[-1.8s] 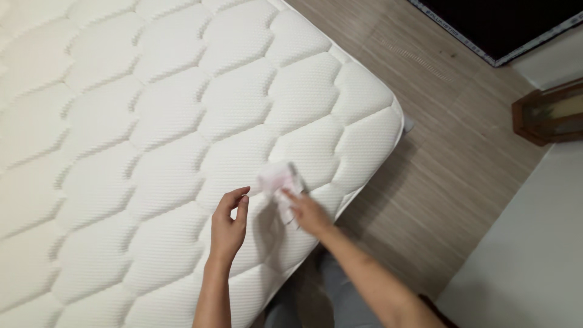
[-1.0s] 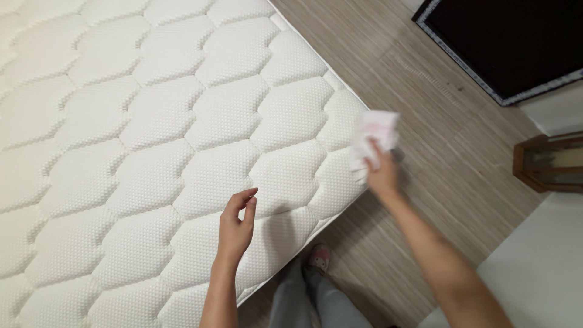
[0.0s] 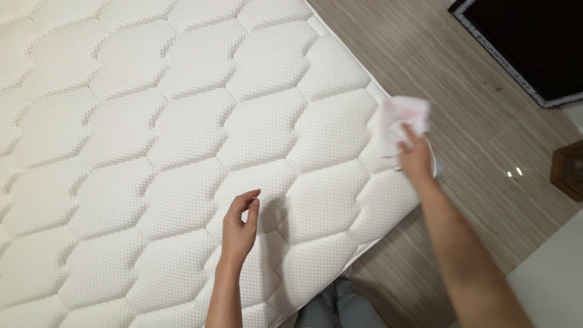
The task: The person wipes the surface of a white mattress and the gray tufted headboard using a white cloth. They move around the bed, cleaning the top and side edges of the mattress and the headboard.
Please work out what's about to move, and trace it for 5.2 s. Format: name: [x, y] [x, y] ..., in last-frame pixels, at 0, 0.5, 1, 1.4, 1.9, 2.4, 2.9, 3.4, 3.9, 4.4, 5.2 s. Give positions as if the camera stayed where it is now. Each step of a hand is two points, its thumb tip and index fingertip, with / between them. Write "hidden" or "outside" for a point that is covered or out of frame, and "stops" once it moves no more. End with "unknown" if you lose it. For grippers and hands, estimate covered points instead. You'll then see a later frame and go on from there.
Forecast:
white cloth with pink print: [404, 122] [279, 158] [241, 158] [383, 87] [418, 99] [364, 182] [442, 80] [337, 183] [361, 105] [393, 26] [330, 144]
left hand: [256, 201]/[258, 192] [242, 197]/[244, 188] [231, 202]/[233, 192] [263, 190]/[262, 181] [344, 178]/[340, 169] [369, 192]/[363, 183] [345, 212]/[340, 203] [329, 209]/[323, 200] [369, 179]/[361, 173] [403, 170]/[393, 164] [361, 177]/[352, 171]
right hand: [400, 146]/[402, 126] [291, 177]/[279, 162] [255, 166]/[249, 156] [385, 109]/[382, 89] [419, 122]/[417, 102] [388, 193]/[368, 184] [440, 102]/[435, 83] [362, 193]/[339, 185] [381, 112]/[365, 102] [400, 46]/[388, 30] [344, 132]/[335, 141]

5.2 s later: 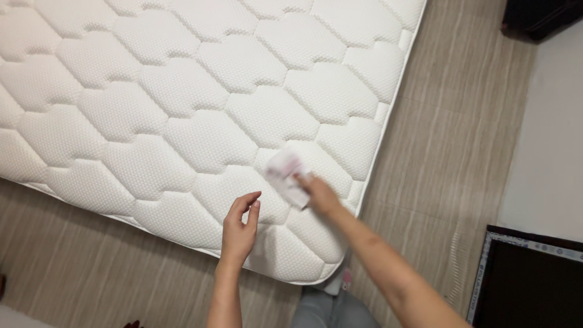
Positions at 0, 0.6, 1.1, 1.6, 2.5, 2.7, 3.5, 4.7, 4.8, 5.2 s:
white cloth with pink print: [287, 173] [406, 113] [261, 161] [313, 116] [318, 112] [274, 135] [351, 58] [355, 79] [375, 54] outside
left hand: [257, 202]/[260, 194] [236, 196]/[238, 188] [243, 189]/[243, 180] [297, 161]/[295, 156] [305, 137]/[301, 130] [297, 135]/[293, 128] [284, 133]/[283, 127] [336, 92]/[332, 89] [346, 85]/[342, 83] [374, 61]/[369, 59]
right hand: [302, 179]/[293, 177] [396, 136]/[395, 116] [279, 181]/[265, 171] [332, 131]/[317, 117] [337, 132]/[321, 112] [299, 153]/[285, 147] [361, 82]/[350, 63] [372, 93]/[360, 79] [386, 72]/[377, 57] [436, 18]/outside

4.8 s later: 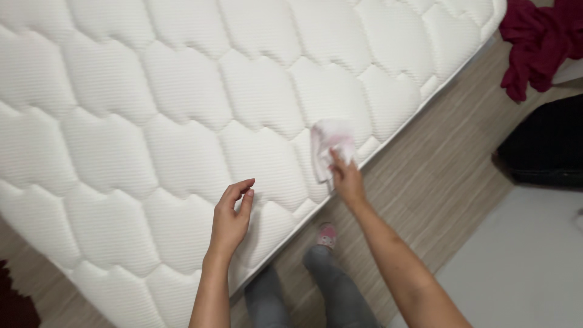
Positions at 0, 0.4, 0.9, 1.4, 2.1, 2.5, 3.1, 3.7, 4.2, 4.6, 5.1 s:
white cloth with pink print: [332, 146] [426, 131] [313, 174] [430, 120] [328, 108] [232, 124] [403, 63] [220, 88] [383, 69] [452, 78] [324, 127]
left hand: [251, 191]/[254, 182] [294, 181]/[294, 172] [317, 174]/[318, 163] [331, 166]/[331, 156] [285, 127]/[287, 118] [254, 107]/[256, 99] [242, 91]/[246, 86] [228, 92]/[231, 86] [249, 88]/[253, 85] [276, 82]/[280, 77] [328, 95]/[328, 88]
right hand: [334, 169]/[332, 151] [408, 145]/[417, 127] [320, 200]/[311, 182] [416, 141]/[421, 122] [327, 133]/[323, 112] [262, 151]/[250, 144] [389, 78]/[397, 58] [236, 114]/[223, 101] [377, 89]/[382, 72] [434, 98]/[446, 80] [336, 149]/[326, 134]

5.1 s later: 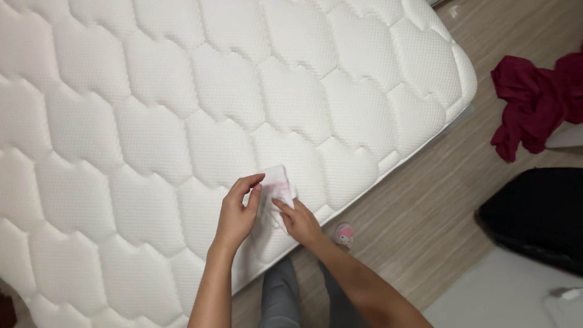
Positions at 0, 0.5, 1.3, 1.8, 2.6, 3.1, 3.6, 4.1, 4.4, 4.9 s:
white cloth with pink print: [277, 191] [374, 154] [351, 142] [359, 119] [374, 99] [355, 97] [482, 56] [429, 88] [416, 105] [482, 21]
left hand: [259, 186]/[263, 177] [317, 183]/[318, 173] [334, 170]/[333, 160] [327, 150]/[326, 141] [328, 112]/[329, 104] [349, 106]/[349, 98] [412, 83]/[409, 76] [441, 79]/[437, 72] [440, 82]/[436, 75] [420, 70]/[415, 63]
right hand: [286, 214]/[277, 199] [381, 175]/[377, 159] [359, 165]/[349, 148] [370, 140]/[361, 123] [373, 121]/[369, 105] [364, 117]/[357, 100] [482, 74]/[480, 56] [442, 111]/[434, 94] [436, 121]/[424, 106] [479, 48]/[476, 28]

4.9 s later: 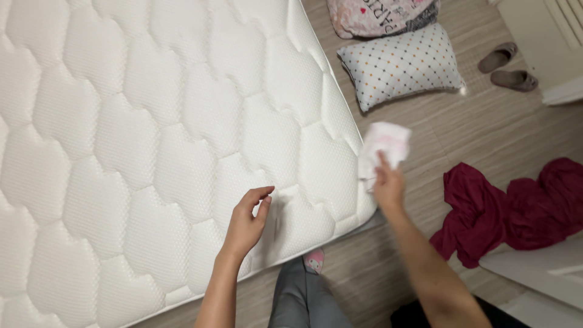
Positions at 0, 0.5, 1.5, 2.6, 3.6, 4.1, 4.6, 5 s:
white cloth with pink print: [384, 150] [228, 174] [361, 117] [406, 103] [384, 104] [390, 83] [448, 45] [465, 40]
left hand: [269, 199]/[272, 188] [238, 176]/[237, 169] [300, 176]/[270, 151] [355, 173]/[309, 156] [335, 170]/[308, 156] [362, 108]/[360, 112] [446, 52]/[432, 51] [465, 46]/[445, 44]
right hand: [379, 174]/[376, 156] [259, 200]/[248, 195] [358, 142]/[354, 126] [398, 121]/[402, 103] [380, 121]/[385, 103] [397, 105]/[395, 84] [472, 61]/[480, 21] [488, 46]/[477, 14]

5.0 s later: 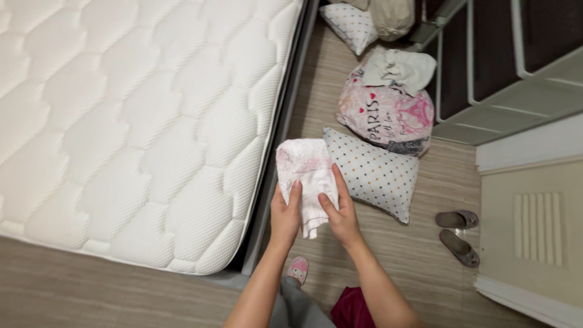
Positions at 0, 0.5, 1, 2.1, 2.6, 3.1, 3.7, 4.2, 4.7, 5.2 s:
white cloth with pink print: [307, 179] [254, 177] [216, 165] [284, 101] [162, 171] [243, 89] [220, 66] [147, 132] [227, 45] [148, 67]
left hand: [296, 184]/[296, 173] [247, 184]/[246, 176] [193, 187]/[192, 181] [172, 178]/[177, 174] [169, 176]/[174, 170] [185, 148]/[188, 145] [194, 130]/[180, 130] [213, 148]/[181, 147] [205, 140]/[163, 143] [193, 113]/[153, 114]
right hand: [319, 196]/[333, 167] [265, 194]/[268, 164] [225, 170]/[215, 156] [278, 117]/[273, 99] [174, 183]/[172, 179] [248, 100]/[243, 91] [223, 80]/[218, 72] [159, 142]/[144, 138] [225, 58]/[224, 44] [149, 79]/[144, 69]

